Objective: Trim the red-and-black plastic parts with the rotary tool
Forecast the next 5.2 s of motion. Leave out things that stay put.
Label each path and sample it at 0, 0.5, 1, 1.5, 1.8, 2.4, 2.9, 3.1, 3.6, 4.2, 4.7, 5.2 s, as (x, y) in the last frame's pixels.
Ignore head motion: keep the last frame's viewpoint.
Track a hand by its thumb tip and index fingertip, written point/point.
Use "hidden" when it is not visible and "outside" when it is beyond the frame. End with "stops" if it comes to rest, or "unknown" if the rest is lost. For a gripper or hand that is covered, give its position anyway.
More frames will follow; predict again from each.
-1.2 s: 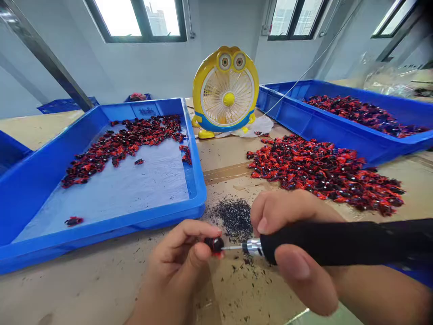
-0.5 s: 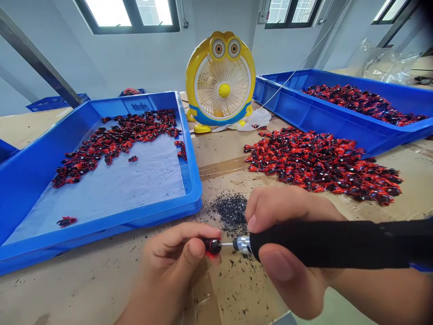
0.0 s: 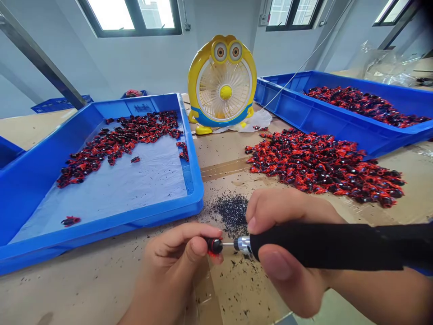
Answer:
black rotary tool: (321, 245) (314, 249) (305, 253) (307, 254) (306, 253) (314, 259) (310, 261) (322, 246) (335, 235) (327, 238) (324, 243) (313, 258)
red-and-black plastic part: (215, 246) (215, 248) (215, 248) (214, 246) (215, 245) (214, 245) (216, 246) (213, 240) (206, 227) (208, 229) (209, 233) (211, 233)
left hand: (208, 237)/(219, 238) (210, 237)/(220, 238) (216, 237)/(224, 239) (215, 236)/(223, 236) (214, 234)/(222, 233) (215, 234)/(221, 232) (217, 236)/(221, 234) (212, 235)/(216, 227) (206, 227)/(208, 218) (216, 232)/(210, 223) (219, 233)/(212, 226) (214, 235)/(209, 227)
right hand: (243, 250)/(256, 239) (254, 249)/(257, 242) (262, 252)/(256, 237) (264, 259)/(256, 244) (265, 255)/(255, 240) (260, 263)/(254, 245) (244, 258)/(247, 247) (271, 251)/(262, 235) (281, 248)/(264, 227) (247, 232)/(248, 224) (252, 235)/(251, 227) (232, 249)/(242, 236)

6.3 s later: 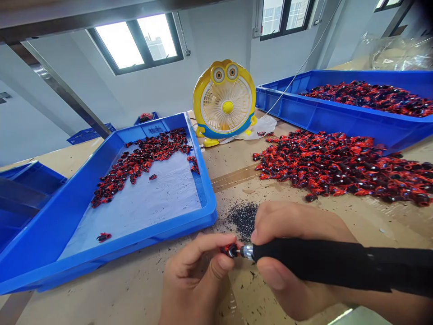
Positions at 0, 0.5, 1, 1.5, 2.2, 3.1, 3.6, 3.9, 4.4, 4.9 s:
black rotary tool: (323, 262) (324, 259) (326, 258) (325, 258) (324, 258) (326, 255) (325, 252) (333, 251) (349, 249) (351, 244)
red-and-black plastic part: (229, 250) (229, 249) (230, 248) (229, 248) (230, 250) (231, 248) (231, 250) (221, 245) (224, 250) (233, 260)
left hand: (233, 252)/(230, 243) (234, 248)/(231, 240) (233, 250)/(230, 240) (232, 251)/(230, 241) (232, 252)/(232, 243) (236, 252)/(233, 241) (236, 250)/(232, 240) (227, 246)/(224, 236) (228, 247)/(226, 242) (234, 262)/(234, 253)
right hand: (246, 258)/(254, 245) (247, 254)/(256, 244) (249, 247)/(257, 243) (250, 250)/(260, 245) (250, 254)/(259, 244) (252, 254)/(262, 246) (250, 253)/(263, 252) unknown

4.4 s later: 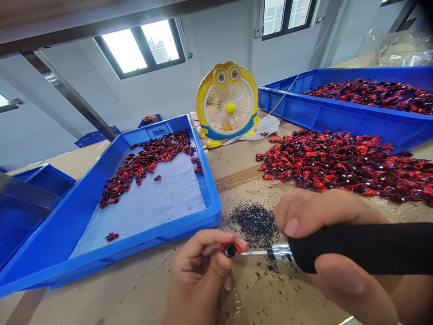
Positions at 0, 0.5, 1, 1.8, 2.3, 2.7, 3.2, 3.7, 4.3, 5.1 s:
black rotary tool: (355, 248) (358, 244) (357, 242) (343, 251) (336, 255) (332, 250) (331, 251) (332, 250) (335, 250) (329, 243)
red-and-black plastic part: (230, 249) (239, 260) (238, 254) (244, 254) stops
left hand: (234, 247)/(231, 242) (240, 261)/(239, 253) (243, 255)/(236, 250) (249, 261)/(253, 241) (246, 255)/(251, 240) (251, 260)/(255, 245) stops
right hand: (323, 264)/(295, 237) (339, 265)/(300, 231) (320, 255)/(294, 231) (267, 250)/(278, 249) (261, 254)/(272, 248) (257, 255)/(266, 248) (258, 255)/(269, 248) (258, 248)/(267, 245) (259, 246)/(268, 243) (261, 247)/(271, 245)

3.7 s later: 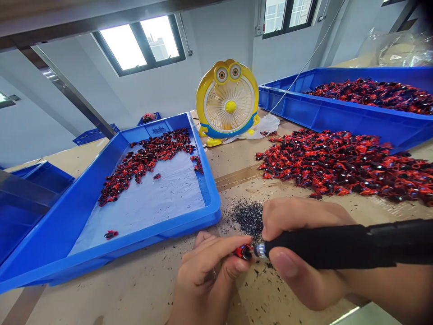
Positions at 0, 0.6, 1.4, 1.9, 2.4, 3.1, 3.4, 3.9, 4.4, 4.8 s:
black rotary tool: (330, 246) (333, 246) (327, 240) (358, 208) (354, 219) (348, 233) (340, 240) (337, 245) (335, 251) (331, 251)
red-and-black plastic part: (244, 252) (243, 252) (242, 252) (239, 251) (235, 250) (243, 252) (245, 253) stops
left hand: (250, 258)/(256, 240) (249, 259)/(254, 241) (249, 258)/(254, 242) (242, 253)/(249, 245) (237, 250)/(241, 244) (246, 257)/(249, 245) (248, 257)/(251, 244) (249, 260)/(255, 243) (248, 258)/(256, 241) (249, 256)/(257, 244)
right hand: (257, 245)/(266, 242) (258, 243)/(267, 240) (260, 244)/(270, 242) (321, 213)/(302, 211) unknown

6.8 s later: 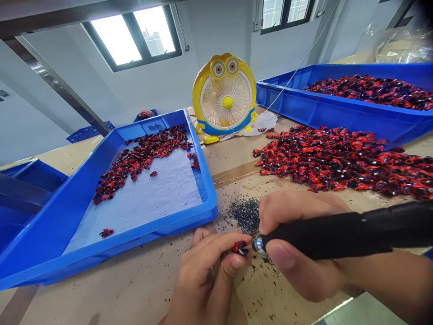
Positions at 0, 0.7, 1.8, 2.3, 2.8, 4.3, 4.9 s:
black rotary tool: (327, 237) (346, 225) (345, 230) (343, 235) (352, 232) (354, 213) (343, 225)
red-and-black plastic part: (240, 247) (238, 250) (213, 247) (218, 238) (233, 244) (232, 240) (222, 241)
left hand: (245, 255)/(253, 243) (236, 256)/(250, 242) (209, 247)/(218, 230) (220, 245)/(223, 225) (229, 248)/(237, 230) (227, 243)/(238, 230) (218, 242)/(224, 224)
right hand: (255, 241)/(262, 239) (322, 232)/(297, 222) (311, 235)/(290, 224) (311, 243)/(291, 228) (316, 241)/(289, 225) (302, 220)/(291, 221) (293, 231)/(279, 224)

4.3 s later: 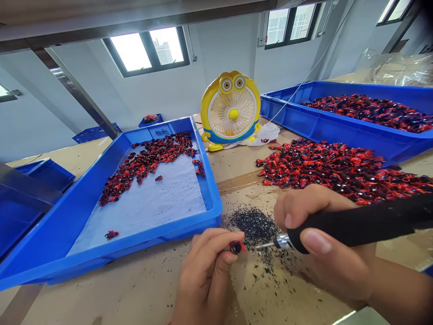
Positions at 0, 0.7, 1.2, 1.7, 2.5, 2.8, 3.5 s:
black rotary tool: (350, 227) (341, 237) (328, 227) (319, 221) (385, 226) (315, 236) hidden
red-and-black plastic part: (237, 247) (229, 247) (133, 284) hidden (181, 207) hidden hidden
left hand: (232, 250)/(243, 237) (224, 249)/(231, 231) (135, 273)/(121, 257) unknown
right hand: (305, 230)/(295, 232) (298, 241)/(284, 233) unknown

